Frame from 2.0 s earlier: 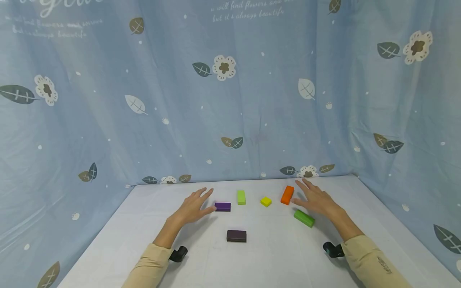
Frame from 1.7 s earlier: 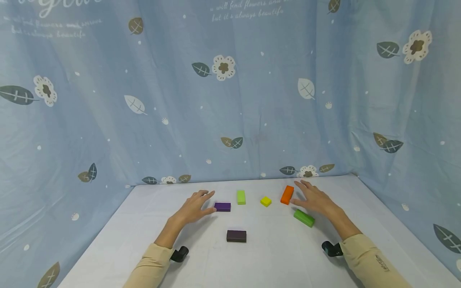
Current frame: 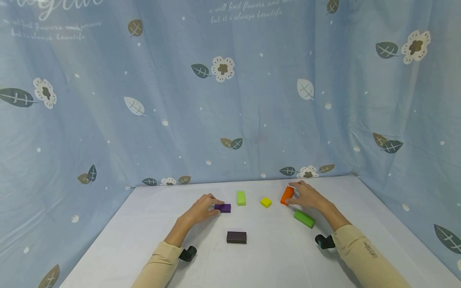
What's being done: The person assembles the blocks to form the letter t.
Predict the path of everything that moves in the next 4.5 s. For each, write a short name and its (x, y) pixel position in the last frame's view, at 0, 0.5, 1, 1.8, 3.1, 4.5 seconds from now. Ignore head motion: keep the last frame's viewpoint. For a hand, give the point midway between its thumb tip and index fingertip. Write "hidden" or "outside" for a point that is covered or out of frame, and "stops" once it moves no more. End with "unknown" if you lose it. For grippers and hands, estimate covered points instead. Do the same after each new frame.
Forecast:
orange block: (287, 195) (287, 195) (287, 195) (287, 195) (289, 193) (276, 194)
right hand: (287, 194) (287, 195) (285, 197) (285, 197) (287, 195) (273, 195)

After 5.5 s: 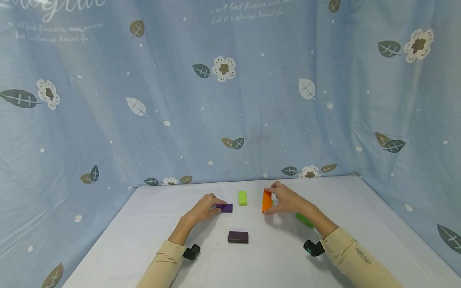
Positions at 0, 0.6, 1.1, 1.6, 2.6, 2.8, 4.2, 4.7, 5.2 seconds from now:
orange block: (267, 202) (261, 208) (257, 213) (255, 216) (252, 220) stops
right hand: (263, 204) (257, 210) (252, 215) (250, 218) (247, 223) (247, 223) (249, 226) stops

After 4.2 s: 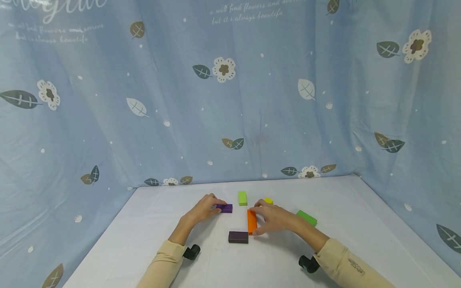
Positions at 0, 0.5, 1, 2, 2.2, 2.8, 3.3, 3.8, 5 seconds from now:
purple block: (225, 208) (225, 209) (224, 208) (225, 209) (225, 209) (228, 209) (231, 209) (233, 209) (240, 207)
left hand: (221, 210) (222, 210) (221, 210) (221, 211) (221, 211) (224, 211) (227, 211) (230, 211) (236, 209)

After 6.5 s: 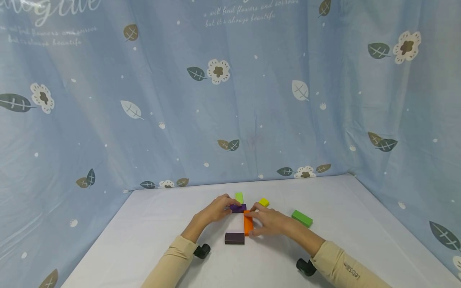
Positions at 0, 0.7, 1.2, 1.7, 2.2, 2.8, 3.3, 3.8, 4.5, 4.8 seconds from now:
left hand: (234, 211) (234, 211) (235, 213) (235, 214) (240, 218) (242, 222) stops
right hand: (245, 228) (245, 228) (245, 228) (245, 228) (245, 228) (245, 228) (245, 228) (246, 228) (247, 235) (244, 238)

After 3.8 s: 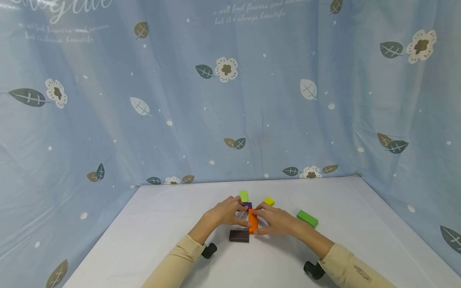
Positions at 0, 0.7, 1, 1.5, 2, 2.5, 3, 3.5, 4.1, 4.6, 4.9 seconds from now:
dark brown block: (239, 236) (239, 236) (239, 236) (240, 236) (240, 237) (240, 238) (243, 239) (250, 236) (260, 224) (263, 219) (266, 216)
right hand: (251, 226) (252, 234) (249, 236) (246, 240) (246, 240) (245, 242) (248, 242) (255, 239) (266, 227) (269, 222) (271, 219)

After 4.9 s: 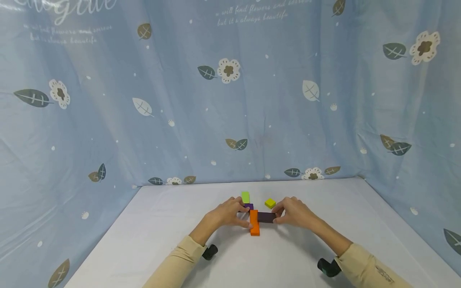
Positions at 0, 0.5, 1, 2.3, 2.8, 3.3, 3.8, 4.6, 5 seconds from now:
dark brown block: (267, 218) (268, 213) (266, 208) (262, 208) stops
right hand: (273, 221) (272, 214) (271, 211) (267, 209) stops

